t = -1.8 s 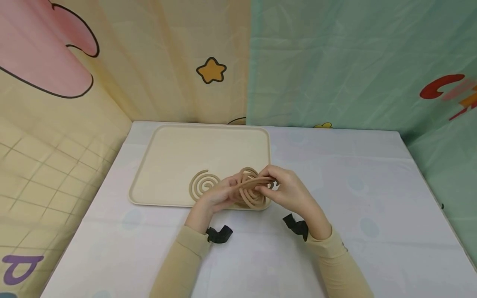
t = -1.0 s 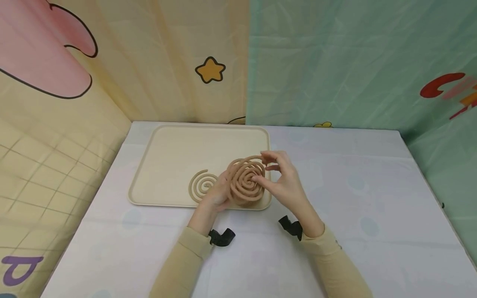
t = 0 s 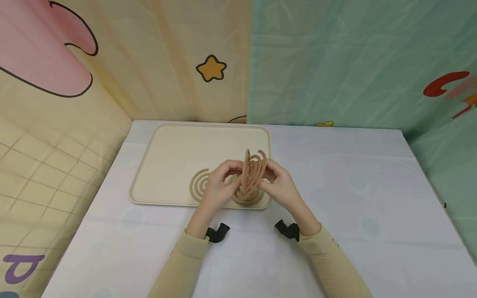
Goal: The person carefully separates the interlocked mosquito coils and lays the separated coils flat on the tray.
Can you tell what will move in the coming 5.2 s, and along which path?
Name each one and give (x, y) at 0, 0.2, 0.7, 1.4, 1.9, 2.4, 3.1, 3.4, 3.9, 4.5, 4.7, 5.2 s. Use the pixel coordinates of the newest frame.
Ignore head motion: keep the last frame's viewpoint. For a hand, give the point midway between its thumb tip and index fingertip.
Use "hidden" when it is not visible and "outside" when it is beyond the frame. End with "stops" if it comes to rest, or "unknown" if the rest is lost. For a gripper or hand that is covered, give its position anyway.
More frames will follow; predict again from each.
brown spiral mosquito coil: (247, 173) (246, 173) (243, 174) (246, 189) (246, 194) (246, 177) (242, 180) (242, 186) (246, 187) (249, 187) (249, 187) (253, 189)
brown spiral mosquito coil: (255, 173) (254, 173) (247, 174) (249, 189) (250, 194) (249, 177) (246, 180) (245, 186) (250, 187) (252, 187) (253, 187) (257, 189)
left hand: (244, 174) (243, 172) (240, 167) (244, 177) (246, 182) (238, 169) (235, 175) (235, 180) (236, 180) (237, 178) (236, 179) (239, 182)
right hand: (251, 172) (251, 173) (259, 165) (258, 182) (256, 184) (263, 161) (257, 172) (257, 175) (259, 174) (259, 172) stops

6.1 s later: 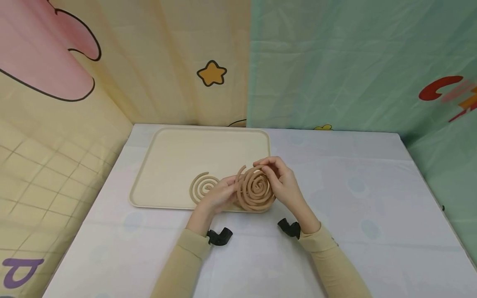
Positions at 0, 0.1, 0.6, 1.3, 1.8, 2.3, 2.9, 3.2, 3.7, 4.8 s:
brown spiral mosquito coil: (253, 188) (253, 187) (246, 180) (245, 175) (245, 184) (247, 176) (249, 176) (250, 177) (248, 177) (250, 197)
brown spiral mosquito coil: (257, 187) (257, 186) (253, 181) (249, 174) (249, 183) (250, 175) (253, 175) (253, 176) (251, 176) (253, 197)
left hand: (249, 180) (249, 181) (245, 173) (237, 168) (241, 179) (242, 172) (246, 174) (246, 174) (239, 171) (249, 189)
right hand: (260, 166) (260, 166) (262, 169) (263, 168) (260, 171) (253, 176) (255, 175) (257, 175) (260, 167) (256, 177)

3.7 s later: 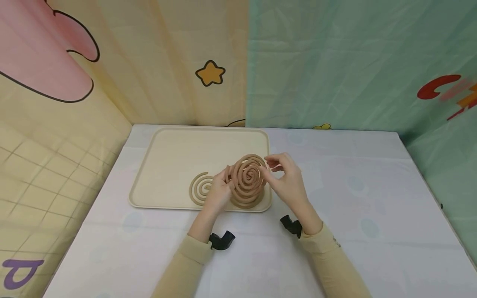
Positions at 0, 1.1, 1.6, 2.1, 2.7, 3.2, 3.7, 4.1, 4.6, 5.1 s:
brown spiral mosquito coil: (247, 176) (249, 197) (244, 184) (247, 189) (248, 189) (245, 182) (246, 189) (245, 195) (244, 186) (245, 181)
brown spiral mosquito coil: (250, 175) (252, 197) (247, 184) (249, 189) (251, 189) (246, 181) (247, 189) (247, 195) (245, 186) (247, 180)
left hand: (238, 171) (248, 188) (241, 179) (245, 187) (245, 187) (241, 180) (243, 184) (248, 186) (243, 182) (239, 175)
right hand: (259, 166) (255, 177) (260, 170) (258, 173) (258, 171) (259, 170) (256, 175) (255, 182) (258, 185) (261, 178)

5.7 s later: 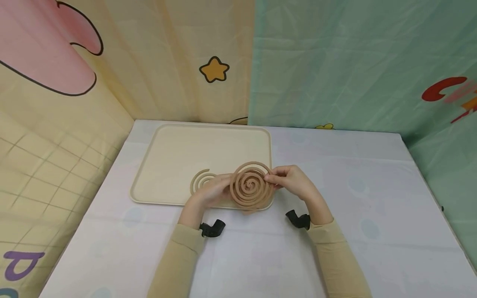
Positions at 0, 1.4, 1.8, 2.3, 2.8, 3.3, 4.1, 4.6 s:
brown spiral mosquito coil: (250, 187) (234, 154) (221, 149) (211, 146) (211, 150) stops
brown spiral mosquito coil: (251, 185) (255, 148) (254, 142) (254, 142) (256, 146) (253, 148) (252, 150) hidden
left hand: (240, 178) (222, 162) (211, 155) (196, 151) (195, 152) (196, 153) (204, 160) unknown
right hand: (264, 179) (262, 159) (257, 153) stops

